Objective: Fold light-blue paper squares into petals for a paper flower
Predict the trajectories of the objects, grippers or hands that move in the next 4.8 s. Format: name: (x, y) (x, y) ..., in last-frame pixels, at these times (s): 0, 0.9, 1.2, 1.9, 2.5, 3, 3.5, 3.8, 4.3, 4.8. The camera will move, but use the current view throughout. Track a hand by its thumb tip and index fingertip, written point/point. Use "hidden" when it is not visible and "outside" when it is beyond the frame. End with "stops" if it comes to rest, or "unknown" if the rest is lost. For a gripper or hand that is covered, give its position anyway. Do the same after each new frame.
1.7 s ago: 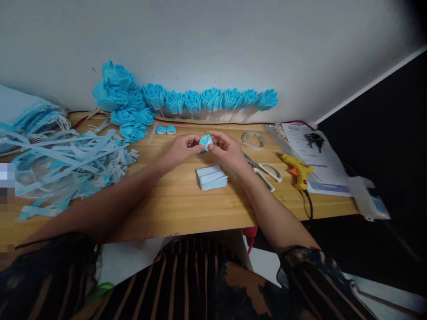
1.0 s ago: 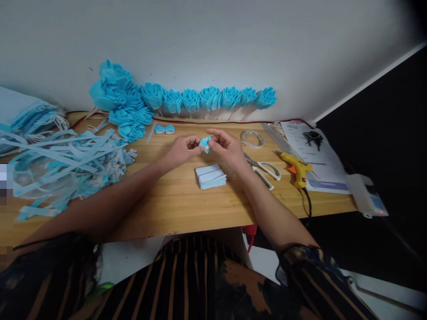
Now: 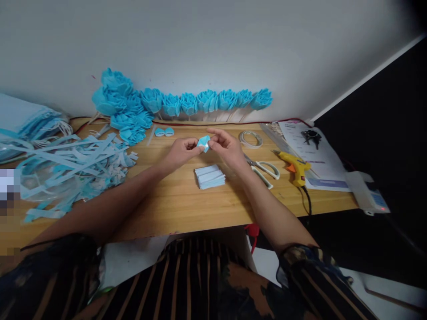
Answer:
left hand: (207, 148)/(198, 153) (203, 144)/(196, 147) (197, 136)/(193, 138) (202, 145)/(203, 145) (198, 144)/(200, 147) (162, 114)/(163, 119) unknown
right hand: (206, 142)/(205, 131) (206, 145)/(209, 149) (205, 144)/(209, 148) (206, 146)/(205, 150) (205, 147)/(205, 150) (210, 140)/(211, 145) (205, 144)/(206, 148) (203, 146)/(205, 150) (201, 151)/(202, 154) (202, 151)/(199, 151)

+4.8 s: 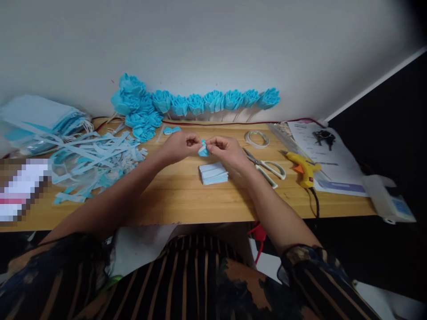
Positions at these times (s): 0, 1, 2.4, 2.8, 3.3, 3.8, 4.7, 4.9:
left hand: (202, 146)/(199, 150) (202, 143)/(202, 145) (199, 144)/(200, 148) (191, 135)/(192, 138) (113, 135)/(116, 139) (117, 144)/(118, 146) (180, 141)/(184, 140) (198, 142)/(200, 143)
right hand: (206, 148)/(204, 148) (206, 145)/(207, 149) (206, 147)/(205, 151) (212, 140)/(212, 144) (208, 141)/(209, 142) (207, 143)/(207, 143) (205, 146)/(203, 144) (204, 147)/(204, 141)

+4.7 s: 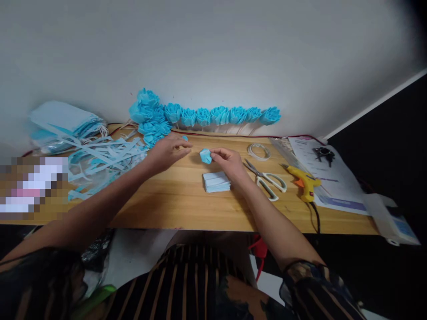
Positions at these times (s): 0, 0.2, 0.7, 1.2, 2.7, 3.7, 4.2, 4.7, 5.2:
light-blue folded paper petal: (206, 156) (207, 155) (210, 150) (228, 138) (214, 154) stops
left hand: (188, 148)/(191, 148) (204, 150)/(206, 152) (204, 148)/(201, 153) (206, 148)/(207, 152) (198, 160)/(205, 159) (199, 159)/(209, 157) (200, 160)/(208, 159) stops
right hand: (211, 155)/(208, 153) (210, 156)/(209, 151) (219, 145)/(214, 145) (232, 138)/(231, 142) (216, 153)/(221, 156) (218, 154)/(221, 159) (221, 151)/(218, 153) (221, 155)/(210, 155) (221, 153)/(211, 153)

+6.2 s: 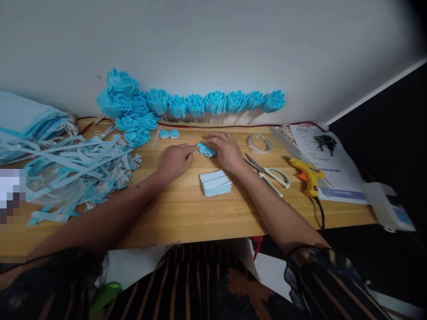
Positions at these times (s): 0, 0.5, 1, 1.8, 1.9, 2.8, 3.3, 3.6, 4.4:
light-blue folded paper petal: (174, 134) (179, 133) (183, 132) (210, 145) (209, 144) (209, 144) (205, 145) (206, 142) (209, 136)
left hand: (188, 153)/(198, 148) (178, 139)/(181, 138) (181, 130)/(181, 132) (208, 145)/(202, 152) (208, 148)/(202, 153) (207, 141)/(200, 152) (205, 147)/(200, 150) (202, 141)/(198, 145) (206, 146)/(206, 148)
right hand: (218, 147)/(205, 144) (224, 147)/(209, 131) (226, 142)/(214, 127) (211, 144)/(215, 150) (213, 142)/(214, 149) (210, 146)/(214, 150) (212, 146)/(212, 151) stops

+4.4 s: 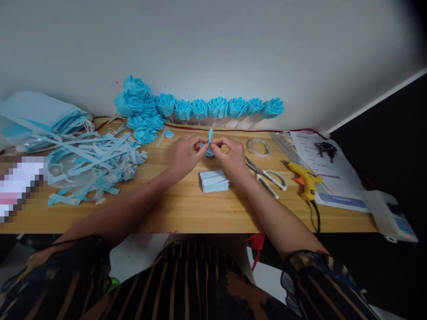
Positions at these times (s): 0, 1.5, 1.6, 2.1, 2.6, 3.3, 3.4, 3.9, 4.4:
left hand: (207, 146)/(207, 148) (208, 146)/(205, 147) (208, 146)/(205, 148) (206, 144)/(204, 146) (206, 146)/(207, 146) (204, 147)/(207, 148) (204, 146)/(206, 148) (198, 135)/(199, 138) (124, 136)/(116, 143)

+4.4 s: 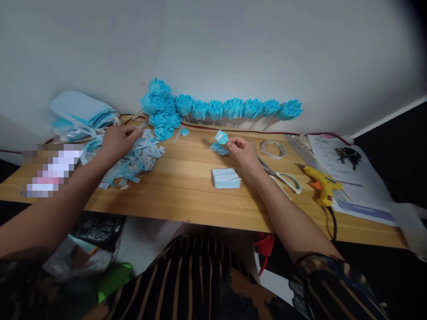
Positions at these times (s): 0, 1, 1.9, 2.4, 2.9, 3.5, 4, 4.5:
light-blue folded paper petal: (222, 138) (219, 143) (219, 145) (222, 142) (221, 146) (219, 143) (220, 145) (221, 148)
left hand: (146, 132)/(139, 137) (217, 143)/(213, 146) (215, 139)/(213, 141) (217, 145)/(218, 146) (216, 147)/(218, 148) (214, 137)/(214, 139) (217, 144)/(214, 147) (217, 145)/(215, 148)

